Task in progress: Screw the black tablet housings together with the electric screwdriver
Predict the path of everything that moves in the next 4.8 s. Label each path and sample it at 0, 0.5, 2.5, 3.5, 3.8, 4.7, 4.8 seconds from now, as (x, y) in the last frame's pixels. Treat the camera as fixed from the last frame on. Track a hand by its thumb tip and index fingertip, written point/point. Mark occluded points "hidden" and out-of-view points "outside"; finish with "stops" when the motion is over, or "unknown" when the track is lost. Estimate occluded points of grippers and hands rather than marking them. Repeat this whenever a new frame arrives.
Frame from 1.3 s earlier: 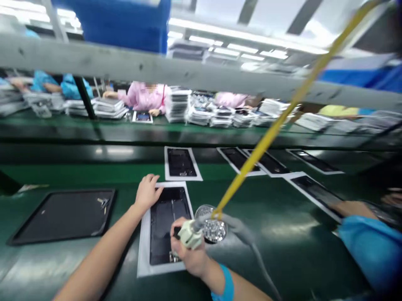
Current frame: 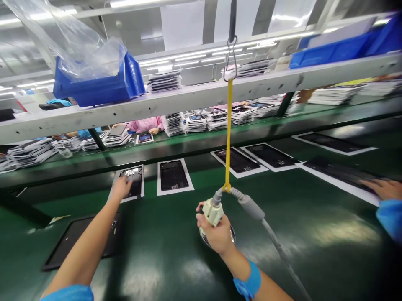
cream electric screwdriver: (212, 212) (213, 211) (213, 209) (220, 209) stops
black tablet housing on white sheet: (129, 184) (95, 192) stops
black tablet housing on white sheet: (173, 176) (170, 174) (181, 286) (181, 288) (179, 287) (176, 288) (175, 292)
left hand: (132, 181)/(130, 178) (169, 190)/(173, 191) unknown

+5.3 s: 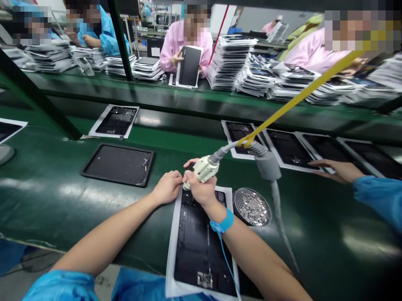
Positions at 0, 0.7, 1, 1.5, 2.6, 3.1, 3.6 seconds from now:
cream electric screwdriver: (204, 170) (246, 174) (298, 188) (290, 188) (248, 211) (242, 212) (296, 200)
black tablet housing on white sheet: (201, 241) (210, 240) (212, 237) (211, 192) (204, 190) (201, 191) (212, 196)
left hand: (180, 183)/(186, 186) (182, 182)/(187, 182) (198, 186)/(195, 184) (197, 155)/(194, 157) (197, 156)/(196, 158) (197, 155)/(196, 155) (178, 185)/(174, 189)
right hand: (186, 171)/(188, 166) (220, 172)/(224, 165) (267, 181)/(273, 177) (262, 182)/(269, 176) (222, 212)/(221, 195) (214, 212)/(215, 199) (267, 192)/(267, 187)

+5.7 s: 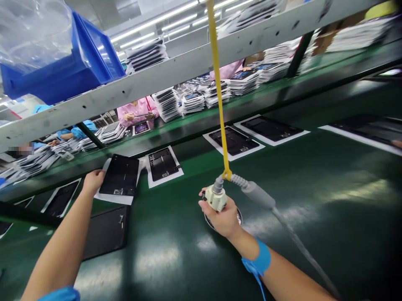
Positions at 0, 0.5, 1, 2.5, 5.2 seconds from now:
black tablet housing on white sheet: (163, 164) (160, 164) hidden (191, 280) (185, 259)

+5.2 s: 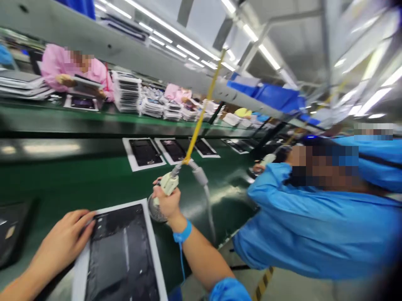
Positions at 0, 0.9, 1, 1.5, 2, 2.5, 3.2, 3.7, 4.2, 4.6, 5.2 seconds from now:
cream electric screwdriver: (168, 184) (172, 185) (172, 184) (171, 185) (125, 198) (100, 202) (171, 182) (176, 194) (175, 192) (176, 192) (145, 221)
black tablet housing on white sheet: (122, 255) (119, 270) (120, 268) (118, 269) (107, 282) (100, 286) (113, 277) (116, 216) (114, 215) (115, 219) (105, 223)
left hand: (89, 227)/(96, 220) (89, 222)/(93, 223) (90, 222)/(93, 223) (90, 220)/(93, 222) (89, 217)/(94, 219) (90, 218)/(92, 225) (111, 217)/(109, 213) (110, 184)/(108, 184) (106, 186)/(107, 187) (107, 186)/(110, 188) (110, 187)/(113, 188)
right hand: (154, 188)/(156, 184) (157, 186)/(160, 185) (157, 186)/(160, 185) (158, 186)/(161, 185) (105, 204)/(110, 198) (76, 215)/(85, 204) (156, 184)/(158, 182) (160, 195)/(163, 190) (160, 194)/(163, 189) (160, 194)/(163, 190) (126, 233)/(129, 217)

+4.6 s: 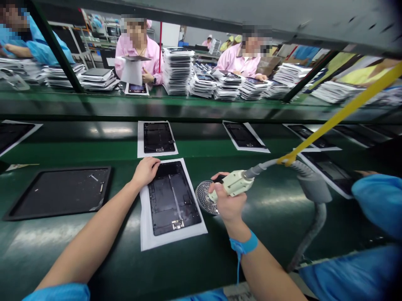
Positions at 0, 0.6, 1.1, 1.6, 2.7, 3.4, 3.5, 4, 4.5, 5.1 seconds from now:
cream electric screwdriver: (236, 184) (201, 207) (199, 208) (232, 187) (229, 185) stops
black tablet housing on white sheet: (172, 197) (161, 199) (158, 200) (173, 206) (38, 144) stops
black tablet housing on white sheet: (158, 137) (158, 137) (158, 137) (158, 137) (135, 137) (150, 173) (167, 223) (176, 245) stops
left hand: (158, 164)/(160, 165) (160, 165)/(163, 166) (156, 164)/(159, 164) (144, 207)/(141, 210) (123, 157)/(125, 156) (150, 199)/(154, 198) (174, 265)/(180, 262) (155, 239)/(155, 243) (87, 175)/(86, 179) (135, 194)/(138, 195)
right hand: (214, 181)/(217, 178) (181, 213)/(183, 198) (177, 213)/(181, 201) (211, 188)/(213, 182) (210, 184)/(212, 179) stops

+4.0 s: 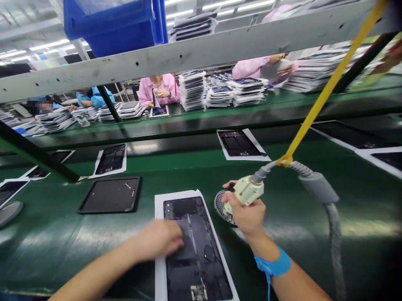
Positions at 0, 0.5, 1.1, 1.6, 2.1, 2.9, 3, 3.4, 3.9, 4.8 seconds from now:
cream electric screwdriver: (247, 191) (247, 190) (246, 190) (246, 191) (246, 191) (250, 192) (249, 193) (249, 192) (248, 191) (178, 184)
black tablet housing on white sheet: (195, 248) (195, 248) (194, 248) (198, 251) (199, 252) (197, 250) (197, 250) (197, 250) (196, 253) (194, 258)
left hand: (176, 240)/(176, 245) (125, 183)/(124, 186) (159, 199)/(162, 201) (167, 200)/(171, 202) (170, 206)/(171, 208) (167, 203)/(170, 203) stops
right hand: (226, 191)/(227, 188) (226, 191)/(228, 187) (225, 191)/(229, 187) (224, 192)/(228, 188) (224, 191)/(228, 187) (226, 192)/(230, 187) (226, 192)/(230, 187) (226, 192)/(230, 188) (223, 188)/(228, 186) (163, 189)/(169, 182)

